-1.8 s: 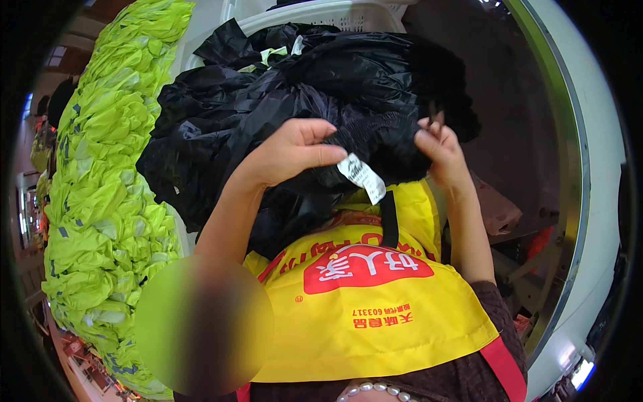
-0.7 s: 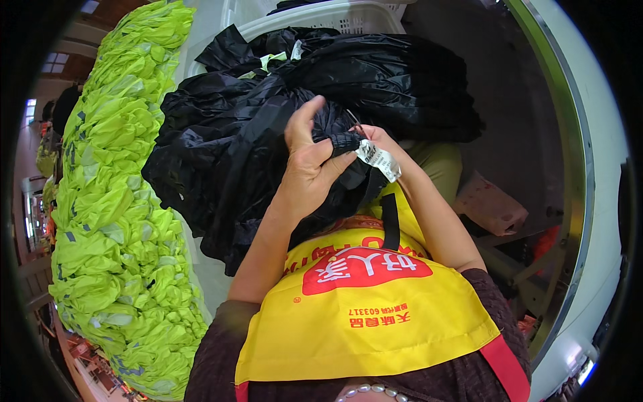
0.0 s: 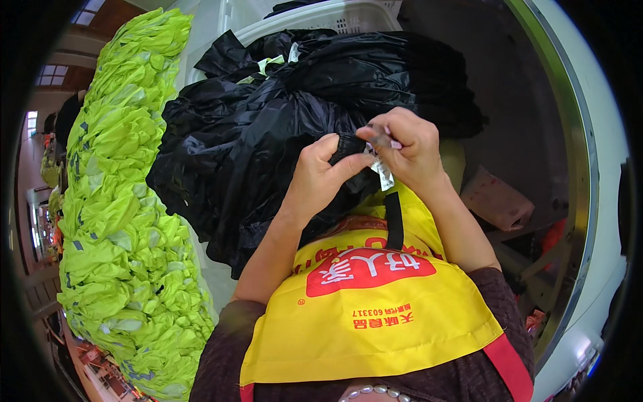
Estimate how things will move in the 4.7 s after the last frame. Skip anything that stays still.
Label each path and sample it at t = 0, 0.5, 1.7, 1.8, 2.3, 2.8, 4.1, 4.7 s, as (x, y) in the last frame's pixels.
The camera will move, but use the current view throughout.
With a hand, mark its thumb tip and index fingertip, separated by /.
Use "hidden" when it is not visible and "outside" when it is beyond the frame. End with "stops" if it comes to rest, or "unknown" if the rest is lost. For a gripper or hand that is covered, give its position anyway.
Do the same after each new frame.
small thread snips: (383, 140) hidden (369, 153) (368, 154) (381, 154) (417, 113) (384, 159) (385, 150)
left hand: (364, 160)/(346, 163) (360, 162)/(360, 159) (368, 171)/(365, 164) (366, 171)/(364, 163) (364, 179)/(366, 167) (358, 183)/(359, 177) (350, 199)/(354, 190) (356, 191)/(354, 190)
right hand: (365, 134)/(375, 128) (409, 105)/(401, 117) (386, 160)/(383, 162) (385, 159)/(383, 162) (363, 167)/(360, 164) (395, 124)/(393, 129) (366, 174)/(361, 166) (362, 165)/(363, 167)

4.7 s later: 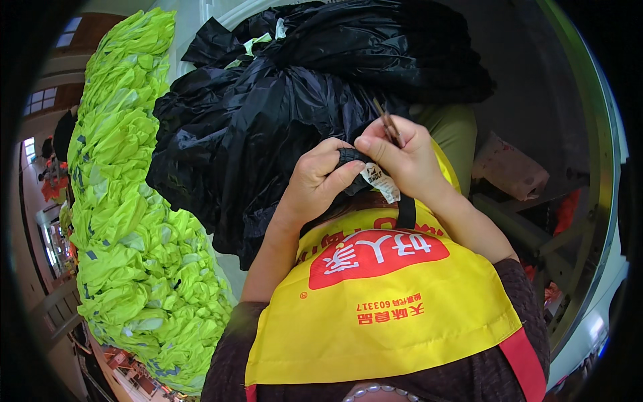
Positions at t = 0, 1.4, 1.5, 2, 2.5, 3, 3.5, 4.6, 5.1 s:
small thread snips: (388, 123) (373, 161) (371, 158) (370, 161) (366, 150) (426, 83) (377, 152) (371, 141) (375, 112)
left hand: (358, 171)/(357, 169) (359, 183)/(363, 173) (358, 184)/(362, 174) (359, 187)/(363, 178) (360, 189)/(358, 182) (350, 178)/(345, 177) (350, 177)/(354, 168) (347, 170)/(354, 156) (343, 174)/(350, 154)
right hand: (362, 142)/(363, 143) (383, 155)/(393, 167) (381, 153)/(391, 168) (377, 154)/(392, 169) (356, 165)/(352, 159) (403, 96)/(393, 108) (389, 148)/(390, 155) (358, 144)/(370, 140) (376, 126)/(376, 107)

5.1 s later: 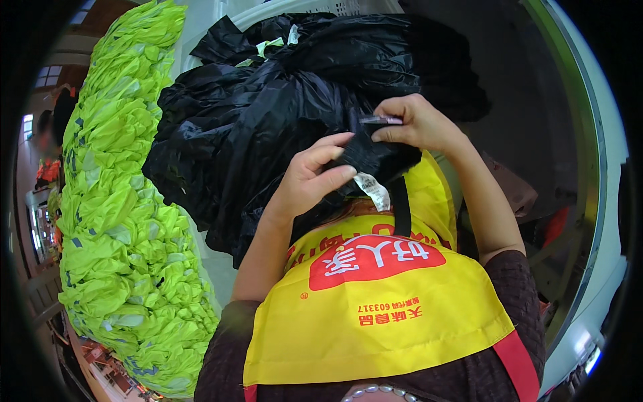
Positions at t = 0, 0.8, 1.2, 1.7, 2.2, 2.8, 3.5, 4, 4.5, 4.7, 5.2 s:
small thread snips: (381, 121) (316, 188) (362, 110) (392, 74) (454, 105) (443, 93) (279, 229) (499, 107) (437, 148) (362, 213) (405, 216)
black pants with elastic waistband: (327, 129) (198, 158) (140, 211) (205, 178) (245, 158) (241, 167) (279, 143) (283, 121) stops
black pants with elastic waistband: hidden hidden hidden hidden hidden hidden hidden (403, 65) (423, 76) (387, 105) (384, 119)
left hand: (349, 175)/(356, 157) (276, 109)/(280, 87) (319, 121)/(326, 95) (302, 98)/(322, 82) (198, 88)/(202, 66) (206, 124)/(213, 115) (170, 178)/(175, 167) (178, 167)/(182, 144) (331, 133)/(330, 121) (370, 142)/(378, 119) (372, 159)/(372, 165)
right hand: (381, 134)/(382, 116) (322, 191)/(304, 177) (329, 130)/(323, 102) (355, 91)/(359, 97) (441, 134)/(437, 120) (442, 117)/(436, 106) (293, 242)/(291, 234) (483, 97)/(488, 99) (422, 136)/(439, 140) (372, 200)/(369, 194) (397, 205)/(388, 190)

